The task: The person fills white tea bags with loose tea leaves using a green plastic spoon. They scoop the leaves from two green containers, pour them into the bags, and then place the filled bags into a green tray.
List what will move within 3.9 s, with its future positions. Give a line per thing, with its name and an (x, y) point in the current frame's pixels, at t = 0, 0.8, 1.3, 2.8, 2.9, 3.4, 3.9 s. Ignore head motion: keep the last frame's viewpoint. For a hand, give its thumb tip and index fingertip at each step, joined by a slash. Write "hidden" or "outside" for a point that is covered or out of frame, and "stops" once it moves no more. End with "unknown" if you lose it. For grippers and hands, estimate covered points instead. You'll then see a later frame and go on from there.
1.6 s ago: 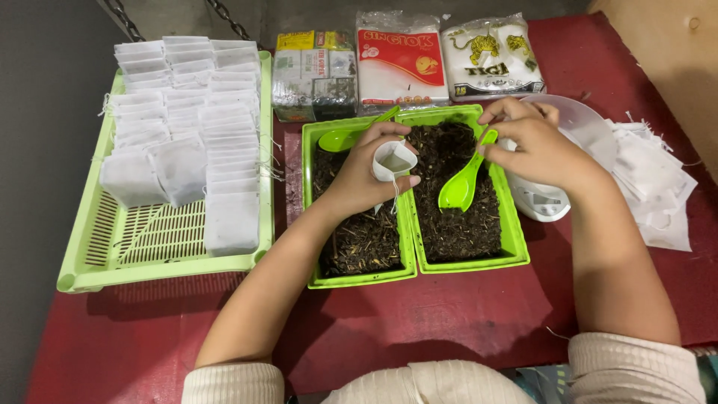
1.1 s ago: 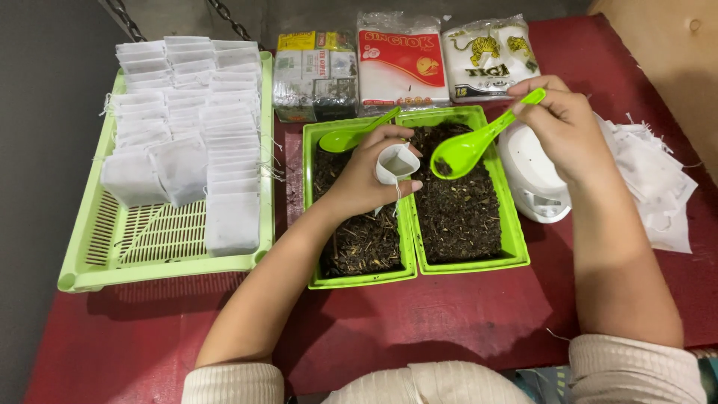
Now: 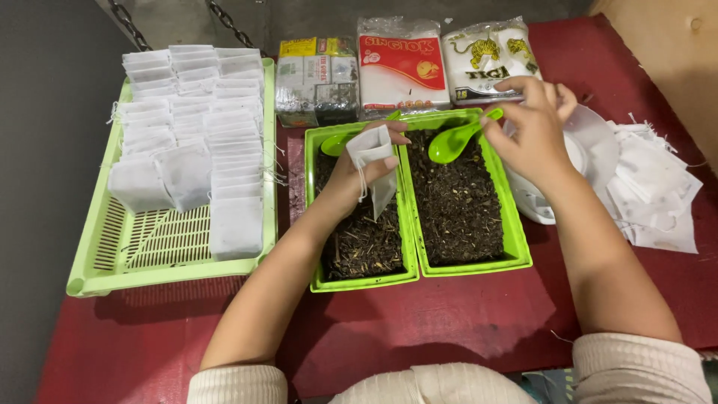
green plastic spoon: (462, 135) (479, 137) (462, 128) (449, 138) stops
white drawstring tea bag: (376, 166) (386, 169) (397, 174) (398, 181) (406, 165) (419, 156) (411, 150)
left hand: (398, 160)/(403, 137) (414, 174)/(410, 137) (422, 190)/(425, 154) (399, 155)/(428, 139) (412, 166)/(418, 138) (406, 174)/(399, 158) (405, 167)/(401, 151)
right hand: (485, 120)/(488, 124) (514, 107)/(506, 113) (509, 113)/(500, 108) (409, 204)/(410, 190) (416, 188)/(413, 181) (415, 177)/(406, 158) (417, 178)/(410, 162)

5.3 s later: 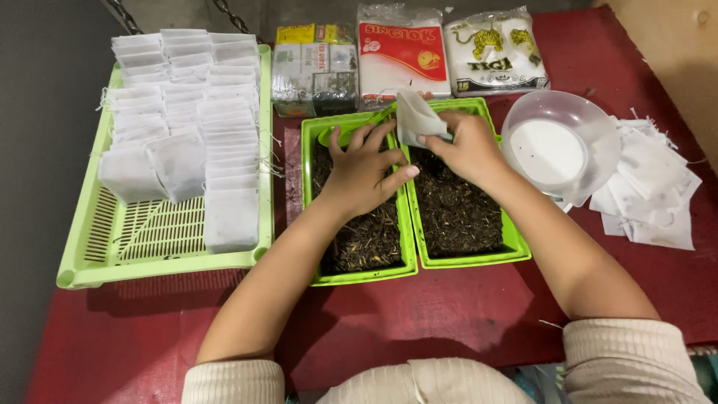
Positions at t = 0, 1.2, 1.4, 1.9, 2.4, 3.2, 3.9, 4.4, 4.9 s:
white drawstring tea bag: (417, 120) (441, 208) (449, 191) (446, 167) (427, 144) (423, 148) (426, 148) (426, 154) (426, 140)
left hand: (414, 167)/(403, 167) (422, 176)/(414, 185) (421, 176)/(411, 185) (422, 177)/(416, 169) (420, 177)/(407, 170) (413, 173)/(406, 159) (419, 178)/(408, 166) (423, 185)/(404, 174) (416, 166)/(411, 162)
right hand: (421, 141)/(427, 127) (449, 230)/(441, 210) (455, 214)/(444, 199) (446, 191)/(437, 178) (426, 176)/(418, 157) (433, 162)/(431, 149) (425, 183)/(416, 160) (428, 170)/(421, 152) (432, 177)/(420, 159)

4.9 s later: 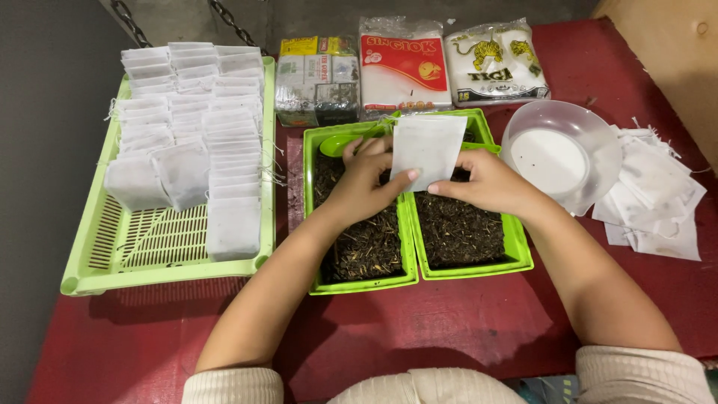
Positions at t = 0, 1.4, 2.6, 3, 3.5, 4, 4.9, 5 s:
left hand: (416, 178)/(411, 173) (422, 196)/(417, 181) (419, 184)/(412, 168) (418, 184)/(409, 173) (418, 180)/(408, 170) stops
right hand: (432, 189)/(420, 170) (433, 196)/(418, 170) (432, 187)/(427, 167) (434, 184)/(426, 168) (438, 174)/(428, 157) (441, 176)/(431, 161) (439, 173)/(430, 156) (438, 171)/(430, 154)

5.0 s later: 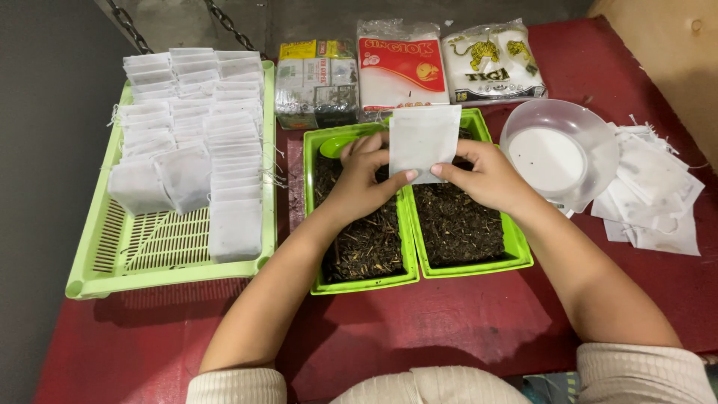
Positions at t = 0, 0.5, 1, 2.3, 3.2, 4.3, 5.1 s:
white drawstring tea bag: (424, 144) (427, 141) (430, 135) (425, 152) (428, 150) (419, 167) (412, 158)
left hand: (416, 176)/(409, 168) (408, 167)/(401, 168) (425, 193)/(414, 147) (420, 185)/(412, 170) (424, 191)/(418, 178) (416, 194)/(413, 159) (410, 193)/(411, 172)
right hand: (435, 169)/(427, 153) (437, 168)/(432, 153) (431, 173)/(430, 156) (432, 183)/(424, 165) (429, 191)/(417, 171) (426, 193)/(419, 178) (423, 198)/(416, 172)

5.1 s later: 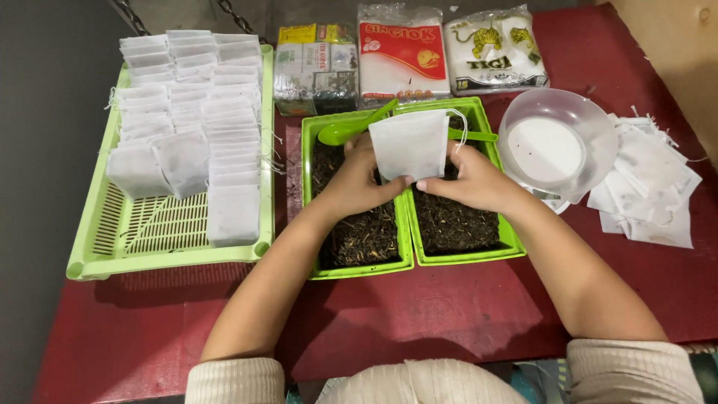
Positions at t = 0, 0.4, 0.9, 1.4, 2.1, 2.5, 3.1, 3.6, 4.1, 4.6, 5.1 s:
white drawstring tea bag: (409, 146) (405, 153) (408, 153) (416, 159) (409, 148) (411, 150) (409, 150) (410, 151) (409, 151) (450, 131) (559, 131)
left hand: (407, 182)/(408, 160) (408, 184)/(398, 151) (411, 180)/(412, 160) (410, 189)/(410, 164) (407, 180)/(401, 163) (411, 179)/(401, 169) (406, 166)/(396, 154) stops
right hand: (420, 187)/(414, 160) (418, 187)/(410, 168) (416, 191)/(410, 174) (418, 194)/(409, 170) (416, 181)/(407, 167) (417, 181)/(407, 170) (421, 179)/(413, 170) (424, 172)/(418, 161) (426, 174)/(421, 162) (463, 144)/(458, 142) (571, 130)/(563, 128)

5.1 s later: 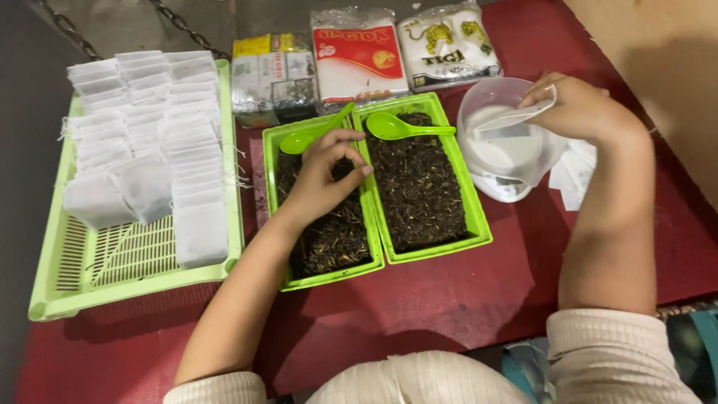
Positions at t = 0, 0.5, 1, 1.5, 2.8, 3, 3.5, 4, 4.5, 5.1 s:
white drawstring tea bag: (513, 117) (508, 111) (508, 111) (508, 111) (508, 111) (509, 111) (492, 109) (362, 178) (275, 204) (156, 222)
left hand: (370, 169)/(363, 170) (370, 169)/(364, 171) (370, 168)/(362, 171) (371, 169)/(362, 172) (372, 169)/(363, 175) (373, 170)/(363, 175) (372, 170)/(367, 173) (347, 182)/(350, 159) (255, 212)/(256, 209) (148, 238)/(131, 193)
right hand: (523, 115)/(516, 114) (541, 97)/(544, 95) (539, 98)/(544, 85) (545, 98)/(547, 84) (532, 99)/(527, 76) (528, 103)/(526, 81) (504, 98)/(510, 99) (369, 173)/(372, 163) (287, 198)/(271, 158) (169, 213)/(183, 212)

